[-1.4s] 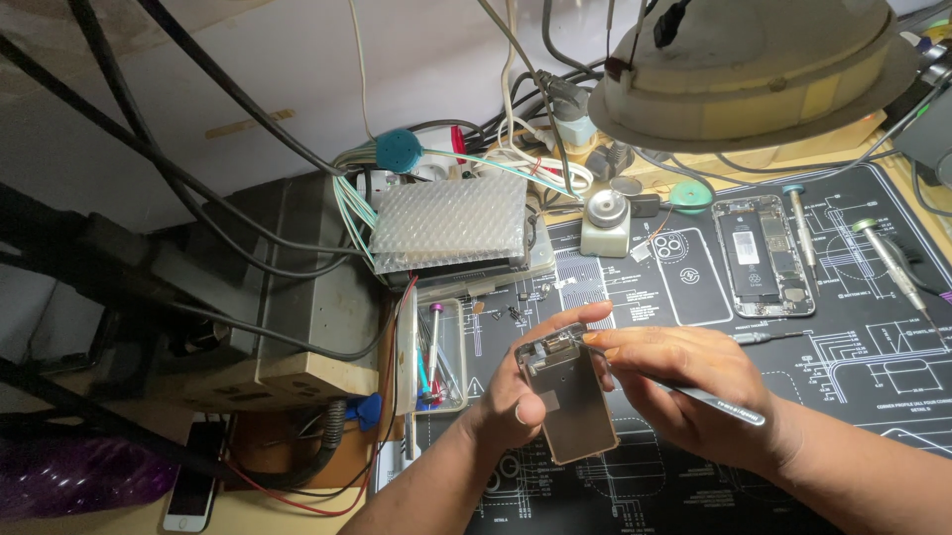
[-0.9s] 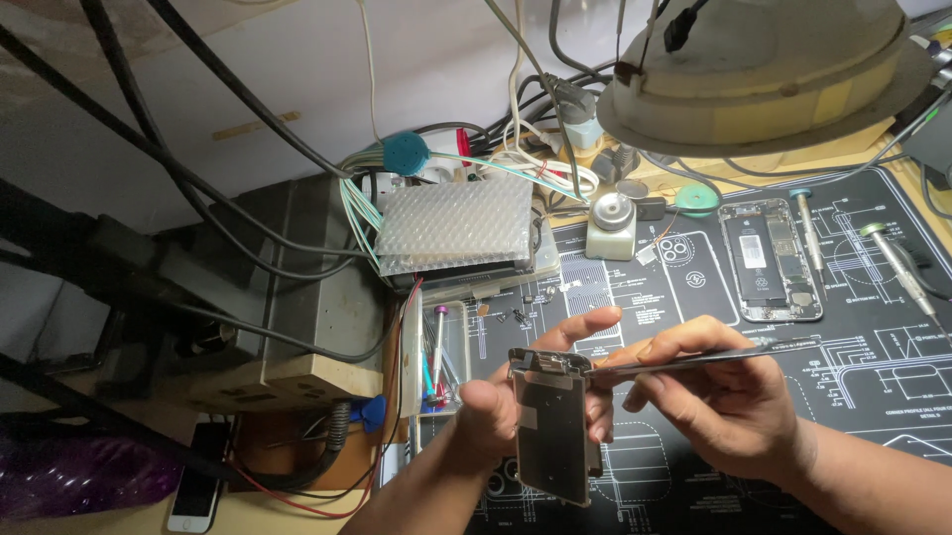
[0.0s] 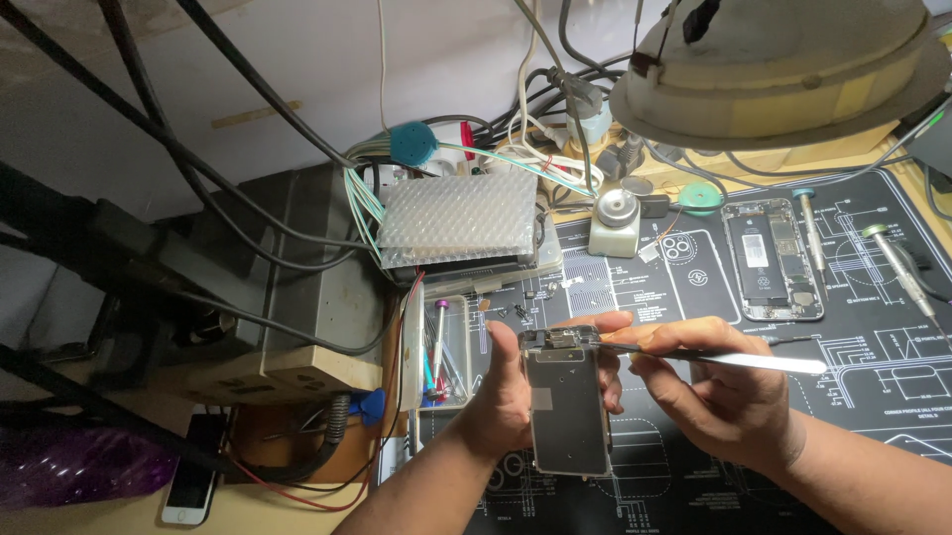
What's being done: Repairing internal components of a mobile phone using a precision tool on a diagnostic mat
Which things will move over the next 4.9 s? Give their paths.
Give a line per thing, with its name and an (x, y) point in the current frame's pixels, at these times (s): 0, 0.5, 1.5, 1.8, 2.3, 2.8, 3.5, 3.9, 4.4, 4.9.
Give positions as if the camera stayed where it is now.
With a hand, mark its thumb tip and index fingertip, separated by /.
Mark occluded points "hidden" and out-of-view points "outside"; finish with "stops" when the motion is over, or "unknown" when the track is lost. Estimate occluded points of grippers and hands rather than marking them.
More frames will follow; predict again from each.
left hand: (492, 326)/(629, 320) (496, 336)/(622, 312) (492, 353)/(622, 315) (491, 360)/(620, 313) (496, 365)/(618, 317) (496, 365)/(619, 318) (493, 368)/(616, 314) stops

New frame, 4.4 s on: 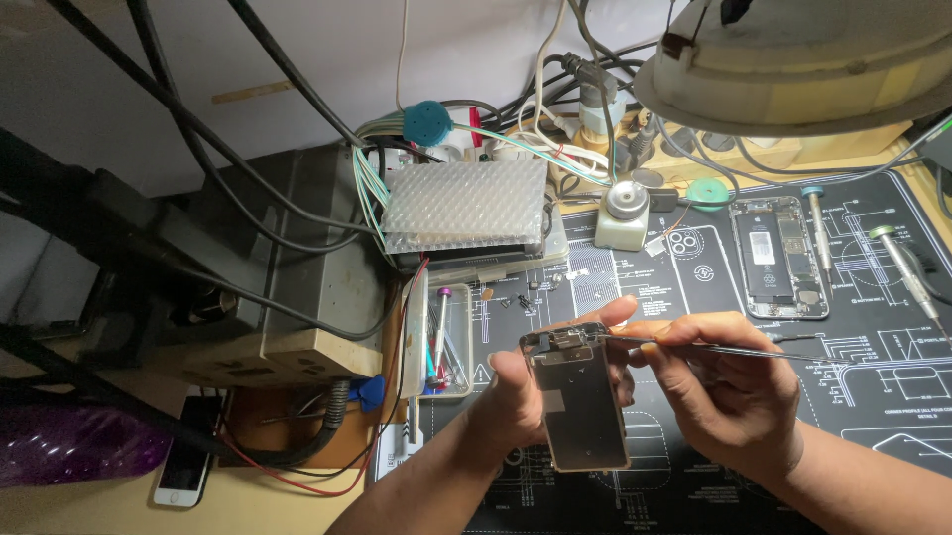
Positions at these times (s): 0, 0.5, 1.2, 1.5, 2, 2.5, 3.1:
left hand: (497, 363)/(626, 307) (502, 362)/(626, 304) (513, 377)/(626, 302) (518, 381)/(627, 306) (509, 377)/(624, 303) stops
right hand: (655, 360)/(665, 338) (650, 357)/(660, 336) (652, 361)/(662, 342) (640, 362)/(650, 346) (637, 366)/(643, 346) stops

